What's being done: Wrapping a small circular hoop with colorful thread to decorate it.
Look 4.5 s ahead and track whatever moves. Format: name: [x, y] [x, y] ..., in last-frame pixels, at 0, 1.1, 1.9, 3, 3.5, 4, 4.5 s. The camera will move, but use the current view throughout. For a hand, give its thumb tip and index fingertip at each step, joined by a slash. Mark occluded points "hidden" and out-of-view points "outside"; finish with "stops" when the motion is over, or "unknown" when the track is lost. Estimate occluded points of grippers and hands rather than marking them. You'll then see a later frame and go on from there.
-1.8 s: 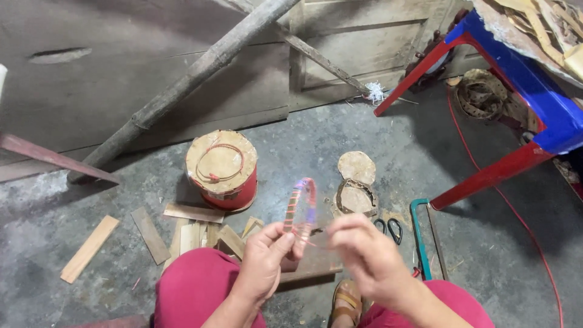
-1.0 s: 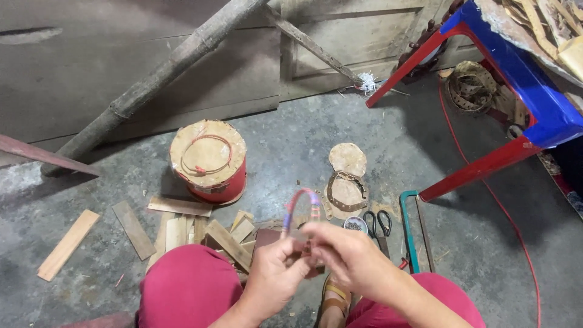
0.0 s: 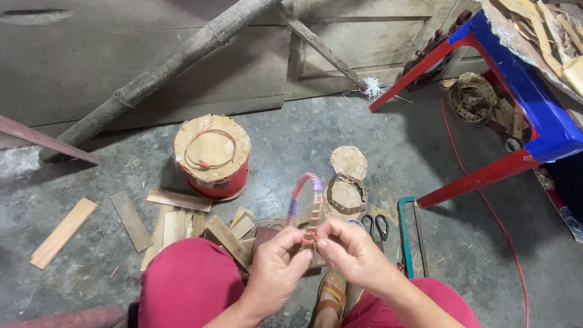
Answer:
small hoop wrapped in red thread with purple bands: [306, 213] [306, 223] [309, 228] [312, 230] [313, 232] [316, 234] [332, 237]
left hand: [311, 249]/[320, 238] [316, 259]/[328, 250] [316, 263]/[324, 267] [314, 270]/[314, 278] [312, 272]/[307, 279] [319, 273]/[314, 283] [318, 271]/[320, 278]
right hand: [319, 242]/[323, 251] [344, 243]/[344, 252] [335, 262]/[329, 261] [336, 259]/[334, 263] [338, 264]/[334, 267] [331, 264]/[331, 267] [329, 258]/[331, 266]

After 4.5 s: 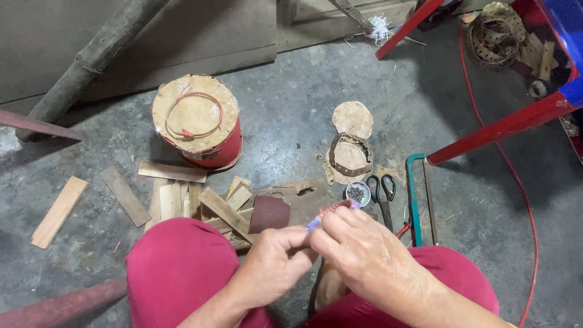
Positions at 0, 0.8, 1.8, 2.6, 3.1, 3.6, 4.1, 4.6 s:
small hoop wrapped in red thread with purple bands: [328, 215] [315, 207] [300, 196] [285, 184] [270, 181] [265, 184] [247, 196] [319, 214]
left hand: [313, 251]/[316, 260] [311, 248]/[312, 258] [310, 234]/[323, 216] [305, 221]/[312, 205] [295, 223]/[300, 209] [306, 222]/[302, 209] [296, 220]/[305, 215] [328, 250]/[339, 272]
right hand: [324, 239]/[326, 249] [338, 240]/[328, 245] [316, 226]/[305, 225] [316, 218]/[312, 221] [319, 236]/[326, 239] [316, 221]/[317, 231] [299, 263]/[302, 267] [317, 212]/[303, 225]

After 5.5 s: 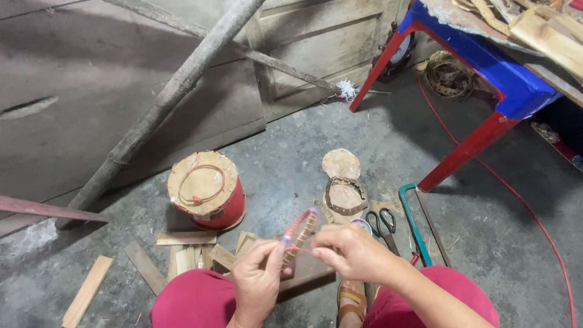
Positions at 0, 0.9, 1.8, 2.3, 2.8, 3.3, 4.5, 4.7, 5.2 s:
small hoop wrapped in red thread with purple bands: [297, 239] [303, 285] [303, 296] [304, 302] [295, 281] [300, 262] [295, 255] [296, 245] [293, 237]
left hand: [281, 247]/[288, 249] [300, 264]/[302, 280] [280, 297]/[281, 296] [294, 281]/[285, 310] [263, 249]/[266, 252] [260, 246]/[279, 255] [253, 243]/[283, 267] [255, 239]/[281, 267] [252, 218]/[283, 243]
right hand: [314, 252]/[319, 257] [306, 272]/[313, 275] [309, 273]/[312, 281] [308, 285]/[312, 289] [322, 236]/[302, 227] [323, 228]/[312, 235] [329, 218]/[311, 220] [326, 214]/[309, 217] [324, 208]/[306, 212]

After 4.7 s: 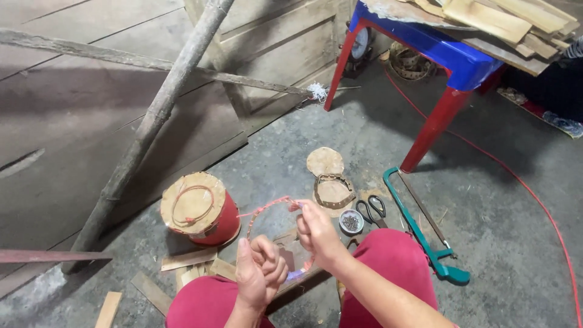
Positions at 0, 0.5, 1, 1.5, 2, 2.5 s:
small hoop wrapped in red thread with purple bands: [281, 237] [277, 230] [292, 212] [305, 221] [288, 194] [289, 194]
left hand: [242, 238]/[270, 258] [238, 221]/[269, 238] [245, 191]/[272, 191] [274, 202]/[297, 209] [250, 190]/[271, 199] [247, 193]/[273, 192]
right hand: [304, 204]/[290, 211] [300, 200]/[286, 207] [277, 182]/[279, 198] [298, 193]/[297, 205] [312, 163]/[298, 175] [320, 164]/[302, 171]

